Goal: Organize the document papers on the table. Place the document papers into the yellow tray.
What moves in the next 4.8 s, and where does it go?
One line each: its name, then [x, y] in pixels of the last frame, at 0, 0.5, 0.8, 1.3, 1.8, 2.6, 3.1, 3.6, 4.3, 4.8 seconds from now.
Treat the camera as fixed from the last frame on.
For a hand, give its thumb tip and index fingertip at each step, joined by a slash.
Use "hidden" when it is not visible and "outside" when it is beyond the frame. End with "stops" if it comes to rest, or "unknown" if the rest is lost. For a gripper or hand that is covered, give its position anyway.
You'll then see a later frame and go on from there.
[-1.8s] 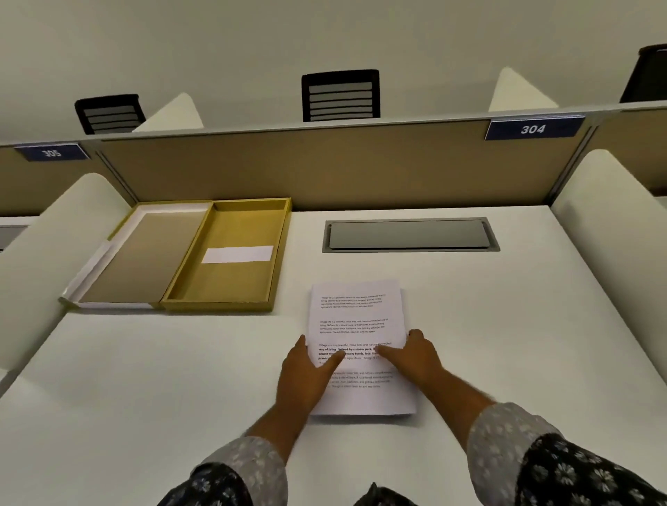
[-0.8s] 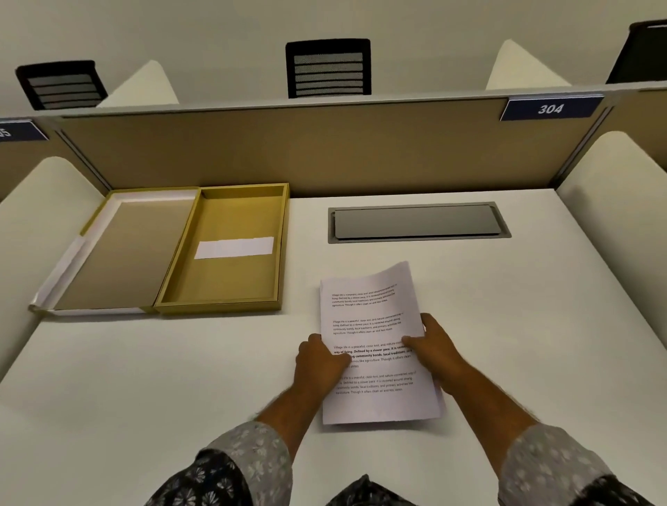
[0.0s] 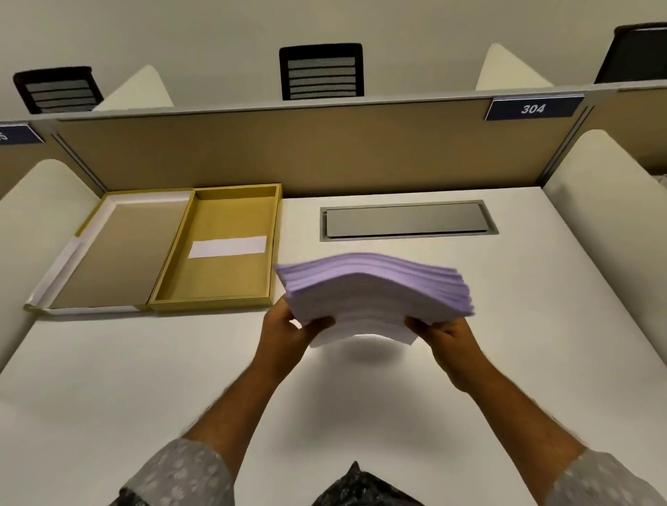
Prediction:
stack of printed white papers: [370, 300] [364, 300] [367, 299] [364, 296] [334, 298] [230, 252] [233, 249] [229, 248] stops
left hand: [332, 320]/[318, 301] [338, 349]/[335, 329] [335, 349]/[333, 333] [344, 361]/[341, 342] [308, 359]/[306, 337] [196, 282]/[195, 263] [201, 272]/[195, 258] [195, 273]/[187, 257] [200, 270]/[179, 253] [189, 304]/[169, 285]
right hand: [406, 315]/[408, 287] [403, 333]/[397, 312] [409, 345]/[399, 326] [421, 354]/[410, 325] [384, 358]/[373, 326] [257, 283]/[253, 270] [247, 274]/[256, 258] [237, 286]/[249, 269] [246, 268]/[256, 252] [238, 303]/[240, 280]

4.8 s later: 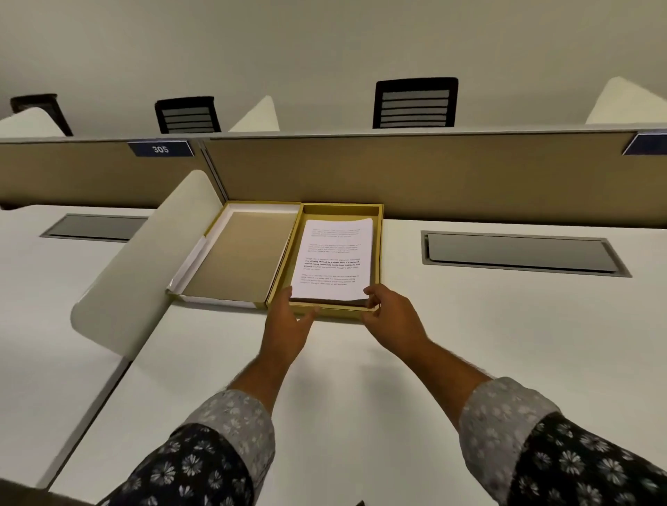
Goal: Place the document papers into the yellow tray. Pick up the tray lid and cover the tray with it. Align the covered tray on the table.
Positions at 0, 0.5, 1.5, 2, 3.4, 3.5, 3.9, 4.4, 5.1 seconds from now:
yellow tray lid with white panel: [240, 255] [240, 255] [237, 253] [231, 242] [326, 250] [328, 251] [330, 252] [333, 255] [338, 261]
left hand: [317, 307]/[299, 287] [272, 312]/[251, 304] [191, 292]/[173, 296] [183, 262]/[153, 258] [285, 297]/[278, 288] [287, 298]/[281, 289] [293, 298]/[284, 290] [298, 303]/[282, 289] [317, 249]/[297, 230]
right hand: [365, 313]/[365, 291] [329, 321]/[334, 302] [253, 302]/[258, 298] [250, 300]/[256, 302] [354, 278]/[356, 284] [357, 285]/[360, 292] [360, 292]/[371, 312] [370, 307]/[383, 318] [355, 244]/[372, 232]

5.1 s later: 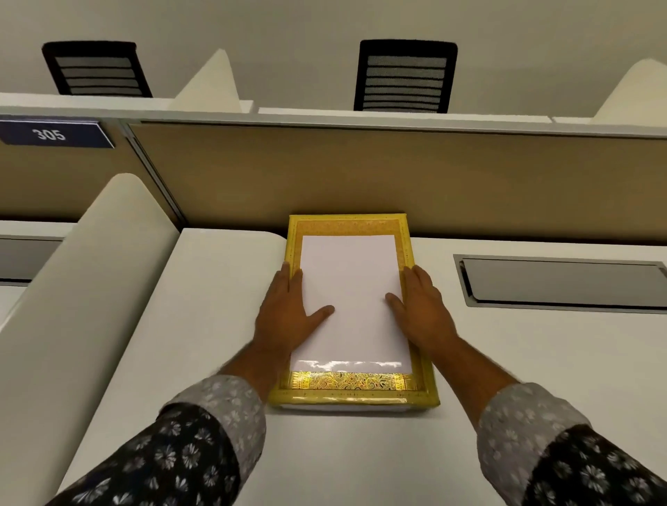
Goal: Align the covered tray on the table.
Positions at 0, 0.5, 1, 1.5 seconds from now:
left hand: [333, 301]/[296, 265] [333, 292]/[298, 259] [316, 294]/[294, 271] [349, 389]/[331, 355]
right hand: [387, 291]/[406, 269] [379, 285]/[403, 263] [381, 296]/[410, 269] [400, 385]/[433, 350]

